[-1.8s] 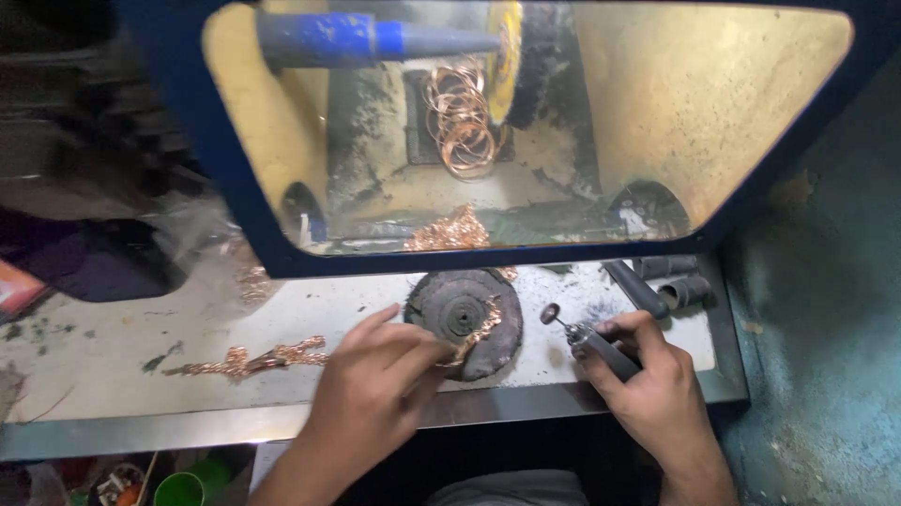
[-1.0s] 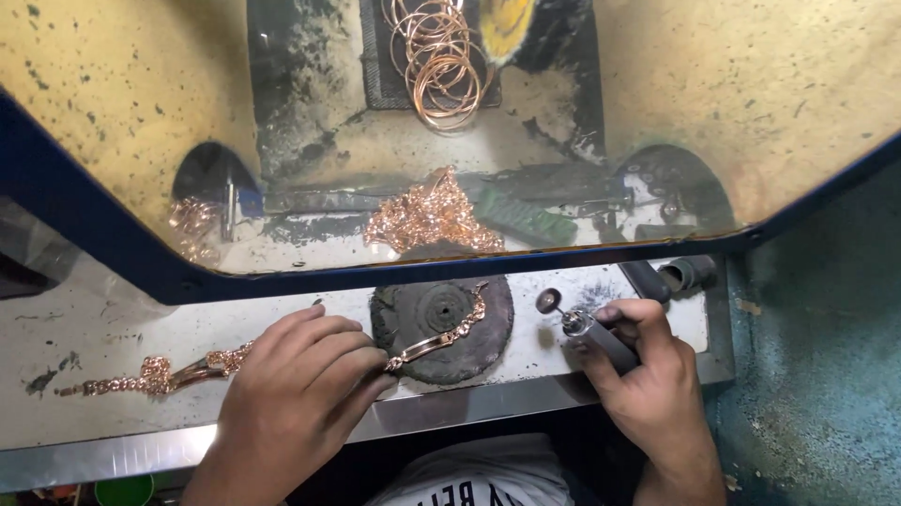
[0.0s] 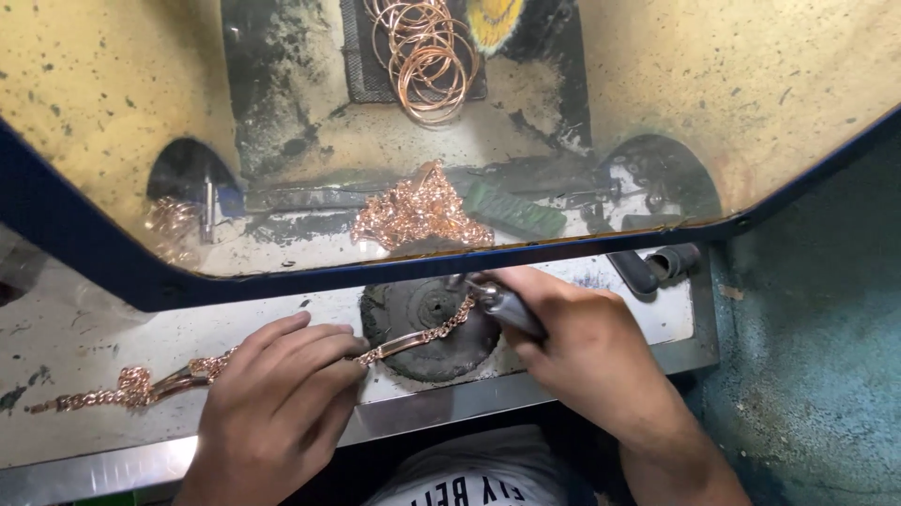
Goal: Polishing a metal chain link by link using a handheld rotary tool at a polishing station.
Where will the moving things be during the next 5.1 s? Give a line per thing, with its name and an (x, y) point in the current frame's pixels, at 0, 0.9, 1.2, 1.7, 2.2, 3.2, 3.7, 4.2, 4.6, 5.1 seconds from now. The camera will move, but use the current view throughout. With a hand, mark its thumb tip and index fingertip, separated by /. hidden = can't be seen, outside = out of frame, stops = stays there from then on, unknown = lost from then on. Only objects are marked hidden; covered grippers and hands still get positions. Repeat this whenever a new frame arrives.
grey handheld rotary tool: (508, 308) (597, 307) (592, 308) (596, 310) (617, 312) (612, 312) (615, 321) (571, 329) (558, 325) (542, 328)
rose-gold chain bracelet with plate: (403, 344) (392, 343) (392, 336) (189, 394) (173, 379) hidden hidden hidden hidden hidden
rose-gold curb chain bracelet: hidden hidden hidden hidden hidden (448, 204) (438, 264) (453, 355) (433, 343) (418, 336)
left hand: (362, 377)/(363, 369) (335, 355)/(348, 338) (347, 362)/(352, 345) (139, 439)/(150, 423) (157, 441)/(176, 384) (393, 250)/(431, 227) (423, 292)/(422, 272) (420, 379)/(421, 350) (353, 375)/(364, 347) (328, 362)/(357, 349)
right hand: (522, 337)/(489, 276) (576, 318)/(612, 277) (573, 323)/(606, 280) (575, 326)/(605, 282) (596, 324)/(623, 291) (591, 325)/(614, 289) (579, 335)/(605, 277) (536, 355)/(534, 297) (526, 340)/(529, 304) (515, 344)/(523, 327)

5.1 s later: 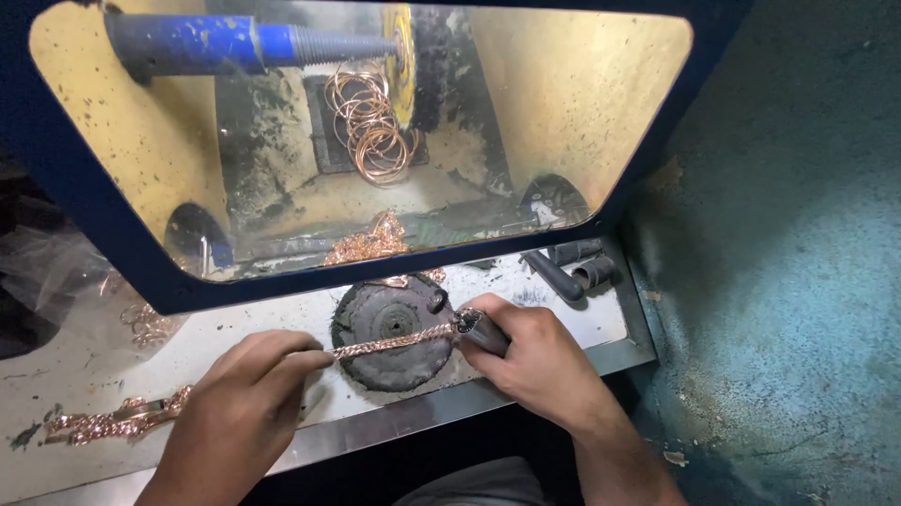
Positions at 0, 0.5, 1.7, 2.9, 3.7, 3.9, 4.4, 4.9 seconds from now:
grey handheld rotary tool: (481, 330) (496, 334) (498, 342) (470, 325) (513, 303) (501, 296) (517, 300) (494, 342)
rose-gold curb chain bracelet: (377, 346) (392, 342) (400, 351) (375, 342) (299, 355) (300, 355) (296, 354) (416, 342)
left hand: (303, 374)/(327, 359) (379, 358)/(372, 349) (401, 369)/(404, 332) (377, 376)/(367, 339) (414, 347)/(425, 339) (426, 339)/(425, 338) (426, 350)/(432, 327) (413, 356)/(419, 332)
right hand: (460, 346)/(466, 332) (466, 352)/(474, 334) (466, 347)/(468, 343) (448, 341)/(453, 308) (500, 315)/(518, 288) (486, 306)/(511, 277) (497, 309)/(517, 286) (475, 358)/(494, 327)

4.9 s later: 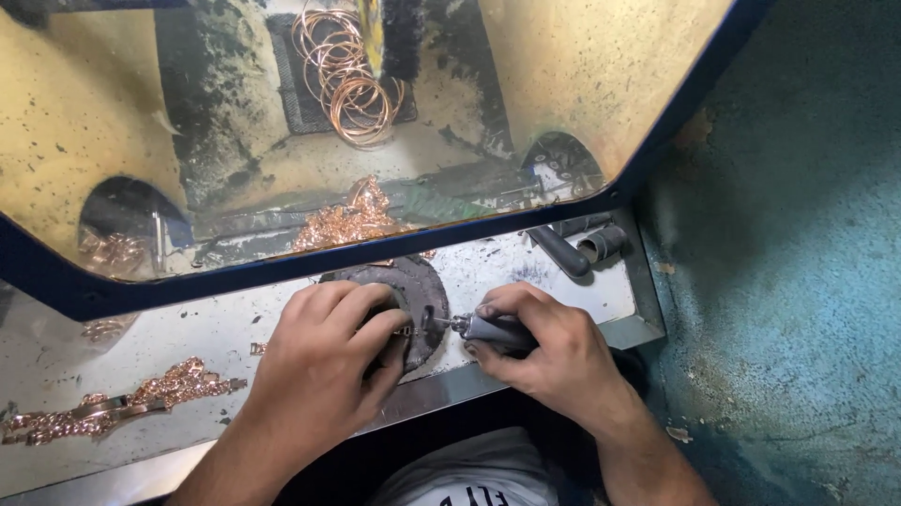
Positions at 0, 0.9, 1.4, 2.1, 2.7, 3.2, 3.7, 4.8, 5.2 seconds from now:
grey handheld rotary tool: (490, 330) (477, 335) (476, 334) (476, 336) (520, 297) (497, 339) (482, 343) (490, 342) (494, 338)
rose-gold curb chain bracelet: (403, 332) (263, 347) (264, 346) (262, 347) (257, 348) stops
left hand: (400, 347)/(405, 320) (406, 331)/(403, 321) (407, 329)/(403, 321) (404, 329)/(400, 321) (400, 331)/(403, 319) stops
right hand: (469, 348)/(490, 314) (467, 347)/(482, 324) (466, 348)/(480, 327) (469, 350)/(487, 327) (497, 309)/(519, 286) (470, 359)/(489, 322) (465, 354)/(482, 330) (472, 358)/(491, 330) (472, 353)/(491, 324)

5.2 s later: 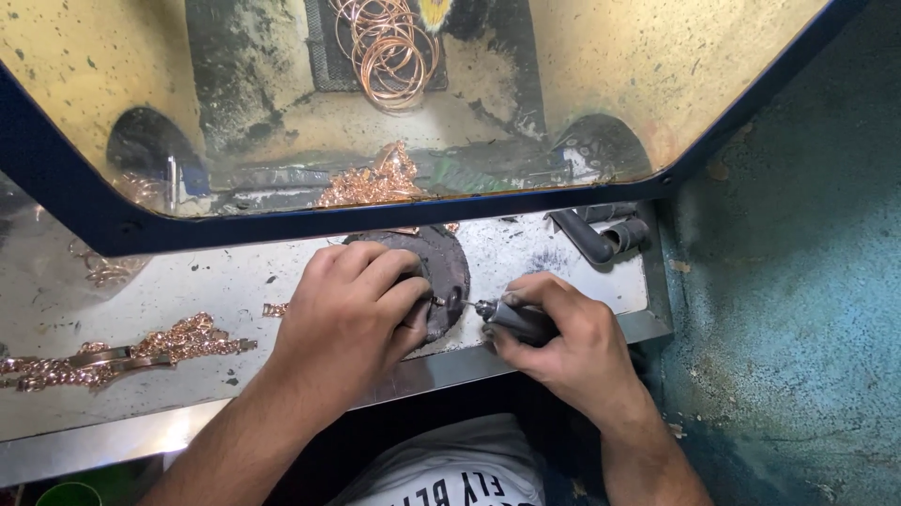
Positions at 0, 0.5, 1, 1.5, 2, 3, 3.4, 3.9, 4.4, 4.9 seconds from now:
grey handheld rotary tool: (517, 319) (517, 316) (500, 322) (495, 317) (503, 321) (551, 297) (547, 298) (550, 303) stops
rose-gold curb chain bracelet: (275, 311) (274, 311) (275, 309) (275, 309) (274, 310) (413, 298) (392, 305) (339, 308) (335, 307) (164, 364)
left hand: (419, 306)/(422, 293) (420, 301)/(421, 292) (422, 301)/(423, 290) (422, 301)/(421, 291) (421, 302)/(420, 292) (408, 311)/(406, 292) (399, 324)/(381, 300) (329, 339)/(321, 284) (307, 319)/(299, 307) (121, 395)/(123, 380)
right hand: (492, 332)/(516, 304) (498, 331)/(518, 301) (482, 335)/(507, 311) (475, 332)/(498, 305) (483, 334)/(507, 309) (535, 306)/(553, 281) (530, 308)/(549, 283) (529, 313)/(551, 286) stops

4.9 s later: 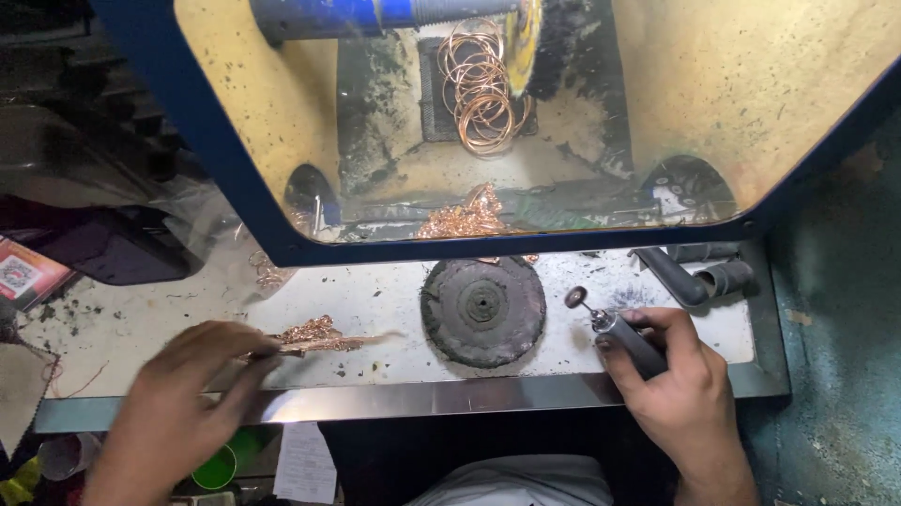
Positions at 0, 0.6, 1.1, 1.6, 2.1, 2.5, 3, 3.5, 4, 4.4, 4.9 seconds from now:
grey handheld rotary tool: (628, 342) (648, 328) (644, 332) stops
rose-gold chain bracelet with plate: hidden hidden hidden (465, 276) (454, 293) (431, 299) (429, 301) (429, 300) (428, 301) (430, 323) (378, 342)
left hand: (270, 365)/(272, 354) (337, 347)/(343, 317) (455, 252)/(461, 242) (452, 270)/(386, 308) (429, 329)/(450, 294) (396, 326)/(404, 287) (391, 348)/(380, 339) (392, 338)/(377, 336) (399, 338)/(394, 323) (373, 363)/(371, 348) (305, 396)/(351, 354)
right hand: (606, 346)/(635, 320) (627, 330)/(651, 307) (619, 337)/(645, 311) stops

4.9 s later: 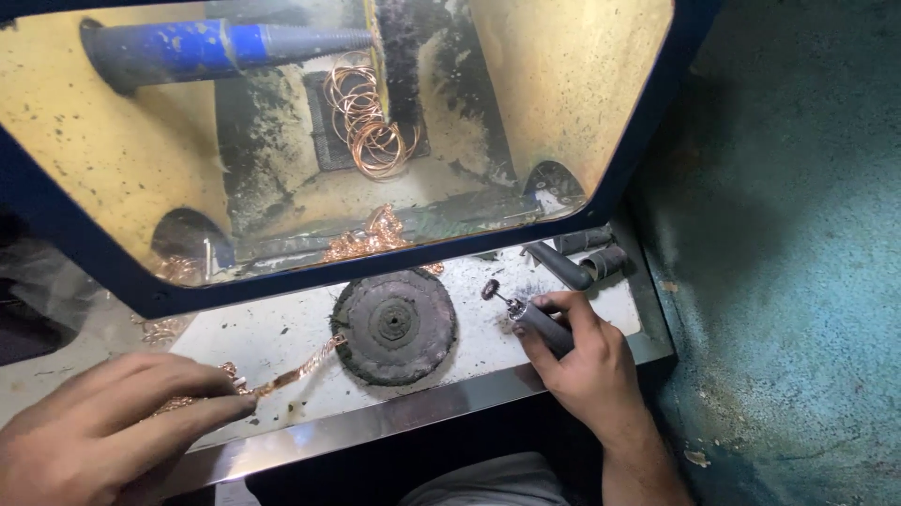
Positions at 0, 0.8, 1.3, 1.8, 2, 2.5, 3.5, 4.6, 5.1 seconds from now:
grey handheld rotary tool: (541, 325) (540, 324) (539, 323) (537, 322) (540, 323) (541, 321) (513, 278) (494, 325) (486, 326)
rose-gold link chain: hidden hidden (387, 338) hidden hidden hidden hidden (409, 312) (404, 311)
left hand: (201, 455)/(252, 400) (377, 334)/(397, 348) (376, 344)/(373, 333) (396, 352)/(406, 342) (407, 331)/(421, 318) (405, 321)/(414, 317) (406, 329)/(442, 287) (415, 314)/(420, 299) (418, 311)/(412, 304)
right hand: (520, 333)/(544, 306) (518, 335)/(542, 305) (518, 332)/(541, 305) (513, 330)/(539, 306) (516, 329)/(540, 304) (522, 328)/(544, 301) (493, 288)/(518, 266) (480, 341)/(492, 304) (473, 340)/(489, 312)

